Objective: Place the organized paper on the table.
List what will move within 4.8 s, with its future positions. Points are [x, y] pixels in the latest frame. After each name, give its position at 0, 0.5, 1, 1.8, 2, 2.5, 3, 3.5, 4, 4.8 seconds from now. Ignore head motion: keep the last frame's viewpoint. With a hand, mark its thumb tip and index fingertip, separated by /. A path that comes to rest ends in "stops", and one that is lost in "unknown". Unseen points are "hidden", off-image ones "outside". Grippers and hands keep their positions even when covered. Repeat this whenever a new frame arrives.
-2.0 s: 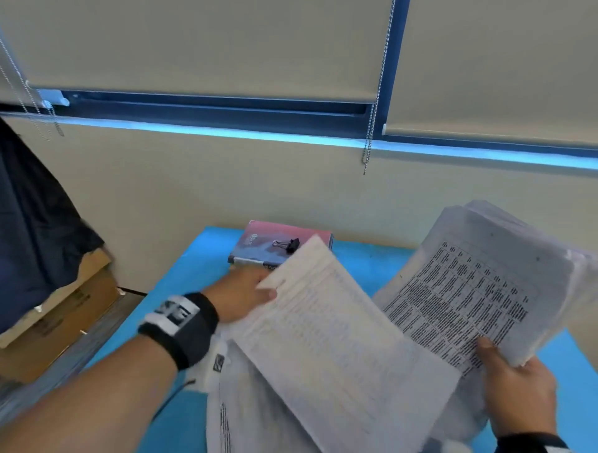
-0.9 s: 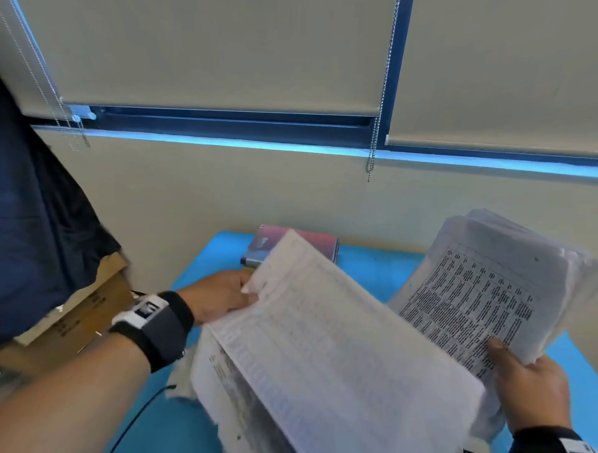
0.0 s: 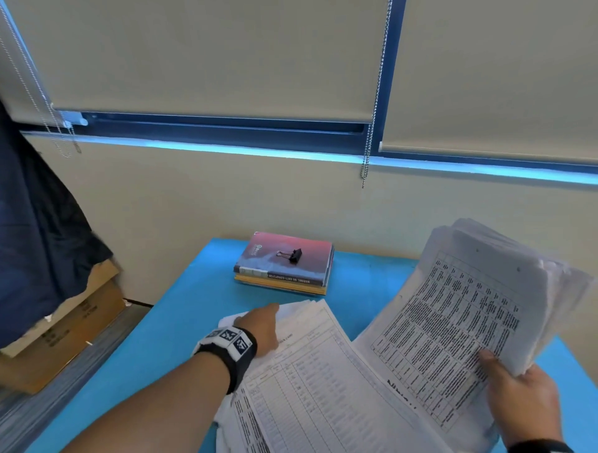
thick stack of printed papers: [462, 332] [452, 332] [445, 324] [308, 314] [300, 319] [306, 321] [303, 320] [301, 306] [310, 277] [284, 329]
loose printed form sheets: [322, 392] [301, 375] [286, 363] hidden hidden hidden hidden hidden hidden hidden
left hand: [277, 339]/[279, 309] [262, 334]/[257, 327] [254, 303]/[250, 297] [304, 232]/[294, 230] [297, 237]/[291, 233] [304, 240]/[310, 223] [268, 298]/[261, 277] [265, 318]/[265, 295] [228, 313]/[232, 292] [187, 304]/[175, 284]
right hand: [480, 350]/[485, 357] [475, 350]/[483, 360] [465, 340]/[469, 350] [357, 309]/[345, 316] [392, 277]/[353, 285] [360, 292]/[353, 281] [346, 300]/[344, 285] [346, 291]/[345, 294] [370, 299]/[370, 278] [362, 320]/[370, 297]

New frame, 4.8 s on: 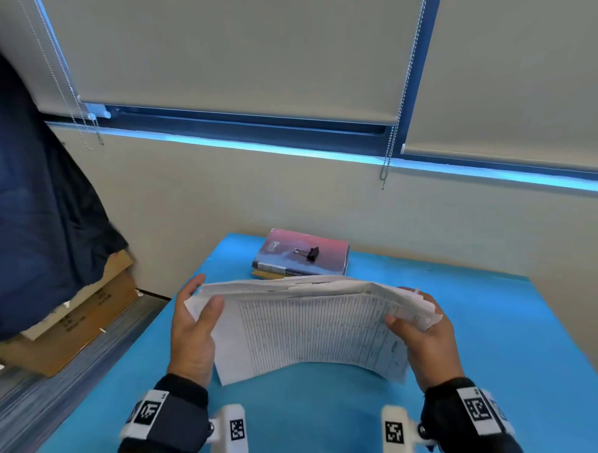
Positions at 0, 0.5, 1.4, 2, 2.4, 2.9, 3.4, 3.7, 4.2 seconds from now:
thick stack of printed papers: [311, 324] [312, 322] [312, 323] [312, 326] [313, 318] [307, 290] [314, 290] [311, 302] [306, 313]
left hand: [221, 295]/[206, 276] [217, 300]/[230, 294] [213, 288]/[219, 282] [242, 263]/[214, 241] [312, 287]/[308, 288] [262, 276]/[265, 256] [276, 275]/[268, 257] [271, 317]/[270, 290] [252, 293]/[259, 285]
right hand: [386, 319]/[395, 297] [387, 323]/[392, 301] [395, 327]/[388, 298] [388, 312]/[389, 316] [381, 284]/[377, 285] [356, 270]/[349, 261] [362, 265]/[362, 265] [356, 294]/[354, 284] [360, 295]/[357, 291]

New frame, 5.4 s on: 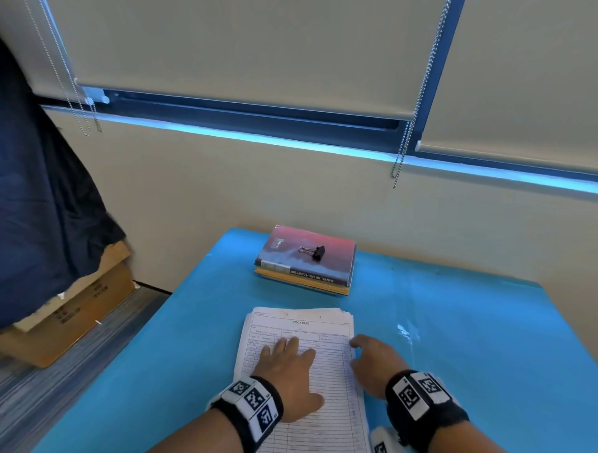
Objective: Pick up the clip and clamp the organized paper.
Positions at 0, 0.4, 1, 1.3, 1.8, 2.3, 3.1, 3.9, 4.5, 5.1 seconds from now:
thick stack of printed papers: [301, 383] [297, 381] [297, 381] [297, 381] [297, 381] [297, 381] [297, 381] [297, 381] [297, 381] [286, 381]
black binder clip: [318, 252] [318, 252] [313, 249] [313, 258] [337, 341] [321, 351] [308, 369] [314, 324] [304, 341] [308, 356]
left hand: [322, 397]/[312, 347] [332, 395]/[318, 342] [320, 379]/[308, 363] [329, 408]/[310, 365] [329, 393]/[317, 343] [315, 321]/[340, 338] [312, 335]/[320, 369] [301, 322]/[306, 322] [305, 338]/[300, 345] [285, 314]/[287, 313]
right hand: [358, 356]/[349, 343] [350, 334]/[345, 319] [313, 258]/[317, 246] [314, 260]/[319, 254] [331, 346]/[338, 338] [310, 361]/[316, 357] [320, 348]/[323, 343] [318, 333]/[333, 354] [304, 339]/[313, 354] [307, 342]/[320, 358]

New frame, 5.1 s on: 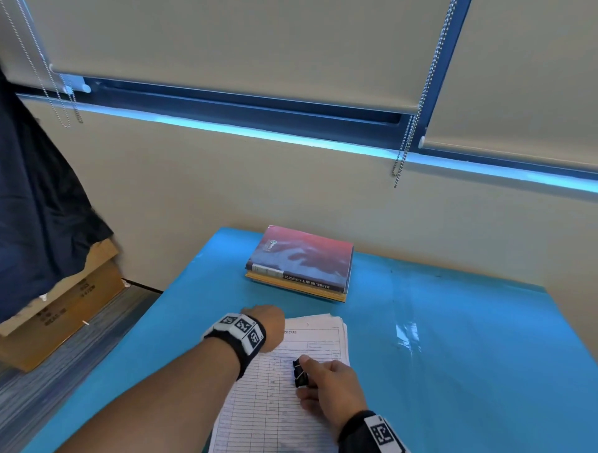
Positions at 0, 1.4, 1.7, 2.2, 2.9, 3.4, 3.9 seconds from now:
thick stack of printed papers: [278, 390] [287, 398] [287, 401] [284, 403] [286, 404] [287, 406] [293, 392]
black binder clip: [300, 373] [292, 326] [295, 324] [294, 329] [293, 330] [298, 333] [298, 333]
left hand: [276, 324]/[278, 321] [281, 323]/[275, 333] [280, 321]/[275, 331] [289, 324]/[285, 321] [284, 327]/[280, 329] [278, 338]/[278, 335] [246, 336]/[243, 335]
right hand: [300, 357]/[314, 373] [300, 345]/[305, 338] [292, 324]/[297, 313] [292, 336]/[285, 303] [293, 336]/[293, 328] [324, 345]/[320, 342] [349, 334]/[345, 328]

